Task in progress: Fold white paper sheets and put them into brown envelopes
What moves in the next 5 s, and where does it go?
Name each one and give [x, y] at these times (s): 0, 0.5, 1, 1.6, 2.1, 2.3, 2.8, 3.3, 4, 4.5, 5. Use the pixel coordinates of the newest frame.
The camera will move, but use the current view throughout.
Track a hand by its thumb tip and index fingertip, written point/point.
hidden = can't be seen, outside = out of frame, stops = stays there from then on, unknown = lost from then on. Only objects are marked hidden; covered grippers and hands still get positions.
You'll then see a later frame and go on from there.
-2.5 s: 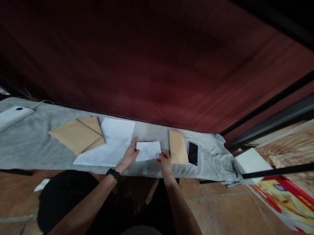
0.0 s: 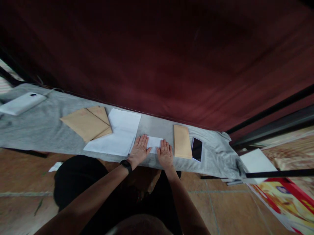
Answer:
left hand: [150, 148]/[149, 138] [156, 151]/[160, 143] [154, 149]/[156, 141] [153, 150]/[155, 141] [150, 150]/[149, 140] [150, 150]/[148, 140] [150, 151]/[153, 144] [149, 151]/[153, 144] [149, 151]/[153, 143] [150, 139]/[154, 133] [148, 152]/[151, 152]
right hand: [158, 149]/[162, 141] [159, 149]/[162, 141] [158, 148]/[161, 140] [157, 148]/[159, 140] [158, 149]/[162, 141] [158, 149]/[162, 141] [158, 149]/[162, 141] [160, 151]/[164, 143] [163, 145]/[161, 146] [166, 143]/[164, 144] [167, 150]/[162, 145]

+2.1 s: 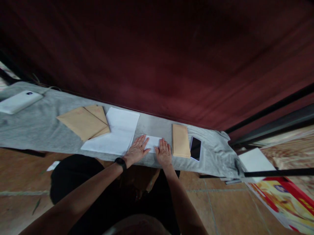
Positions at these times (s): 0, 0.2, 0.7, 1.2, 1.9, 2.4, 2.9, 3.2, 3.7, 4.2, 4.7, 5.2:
left hand: [149, 149]/[148, 139] [148, 149]/[146, 139] [148, 150]/[152, 143] [147, 150]/[152, 143] [148, 150]/[151, 142] [149, 138]/[152, 132] [146, 151]/[150, 151] [145, 153]/[150, 150] [156, 148]/[155, 139] [148, 149]/[146, 138] [145, 149]/[144, 140] [146, 146]/[144, 135]
right hand: [157, 148]/[161, 140] [156, 148]/[161, 140] [157, 148]/[161, 140] [159, 150]/[162, 143] [162, 144]/[160, 145] [164, 142]/[162, 143] [165, 149]/[161, 144] [153, 150]/[154, 142] [155, 150]/[156, 141] [158, 151]/[163, 143] [158, 154]/[165, 146] [157, 155]/[164, 147]

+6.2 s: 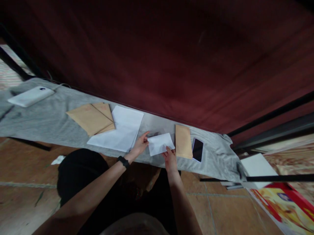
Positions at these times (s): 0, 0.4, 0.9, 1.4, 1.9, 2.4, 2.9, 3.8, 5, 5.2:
left hand: [150, 142]/[151, 133] [150, 140]/[154, 134] [158, 149]/[160, 141] [156, 149]/[159, 141] [152, 157]/[152, 145] [148, 164]/[148, 148] [137, 162]/[141, 150] [153, 156]/[153, 147] [154, 151]/[156, 142] [157, 151]/[159, 143]
right hand: [168, 147]/[166, 146] [166, 149]/[166, 149] [167, 151]/[167, 150] [158, 146]/[158, 140] [156, 147]/[160, 140] [153, 148]/[161, 140] [153, 149]/[161, 140] [157, 151]/[163, 143] [167, 149]/[166, 150] [167, 149]/[165, 150]

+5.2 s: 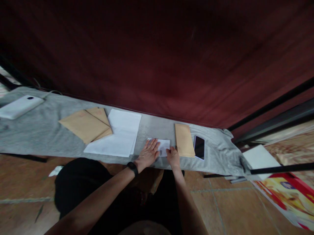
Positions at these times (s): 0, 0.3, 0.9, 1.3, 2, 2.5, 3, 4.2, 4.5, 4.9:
left hand: [158, 152]/[159, 144] [157, 151]/[157, 142] [150, 141]/[146, 130] [149, 148]/[153, 148] [145, 156]/[154, 151] [150, 156]/[155, 148] [151, 158]/[157, 148] [152, 154]/[153, 144] [152, 155]/[151, 145] [148, 150]/[148, 141]
right hand: [168, 150]/[167, 150] [168, 150]/[166, 151] [169, 147]/[169, 149] [171, 148]/[168, 146] [173, 152]/[169, 146] [156, 154]/[156, 147] [157, 154]/[161, 146] [162, 156]/[167, 148] [163, 158]/[169, 149] [163, 158]/[169, 150]

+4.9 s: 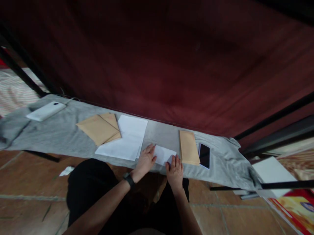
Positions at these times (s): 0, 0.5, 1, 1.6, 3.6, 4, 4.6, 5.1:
brown envelope: [98, 129] [96, 129] [121, 138] [147, 158] [154, 163] [149, 159] [132, 153] [132, 152]
left hand: [153, 155]/[154, 146] [108, 140]/[106, 138] [134, 152]/[135, 154] [147, 178]/[155, 157] [151, 171]/[169, 161] [147, 167]/[162, 155] [131, 162]/[140, 144] [132, 162]/[140, 144]
right hand: [167, 164]/[173, 156] [166, 165]/[172, 157] [157, 159]/[159, 152] [161, 167]/[158, 163] unknown

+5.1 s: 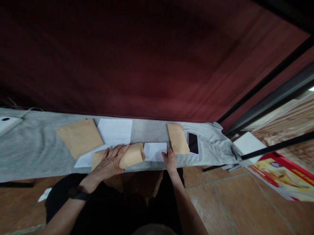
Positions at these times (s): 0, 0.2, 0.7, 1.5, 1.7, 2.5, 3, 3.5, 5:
folded white paper sheet: [155, 151] [160, 147] [153, 152] [154, 150] [155, 150] [157, 149] [158, 151] hidden hidden
brown envelope: [119, 157] [119, 157] [119, 157] [133, 155] [135, 155] [136, 154] [137, 154] [139, 153] [153, 140]
left hand: [121, 167]/[128, 146] [122, 167]/[127, 146] [122, 167]/[127, 146] [135, 164]/[141, 145] [136, 163]/[143, 145] [137, 163]/[145, 146] [138, 163]/[146, 146] [140, 163]/[147, 146] [144, 152]/[145, 146]
right hand: [164, 153]/[165, 152] [168, 149]/[168, 148] [163, 152]/[162, 151] [153, 153]/[151, 158] [153, 154]/[152, 159] [158, 152]/[155, 159] [158, 155]/[159, 153] [158, 153]/[157, 156] [161, 155]/[159, 150]

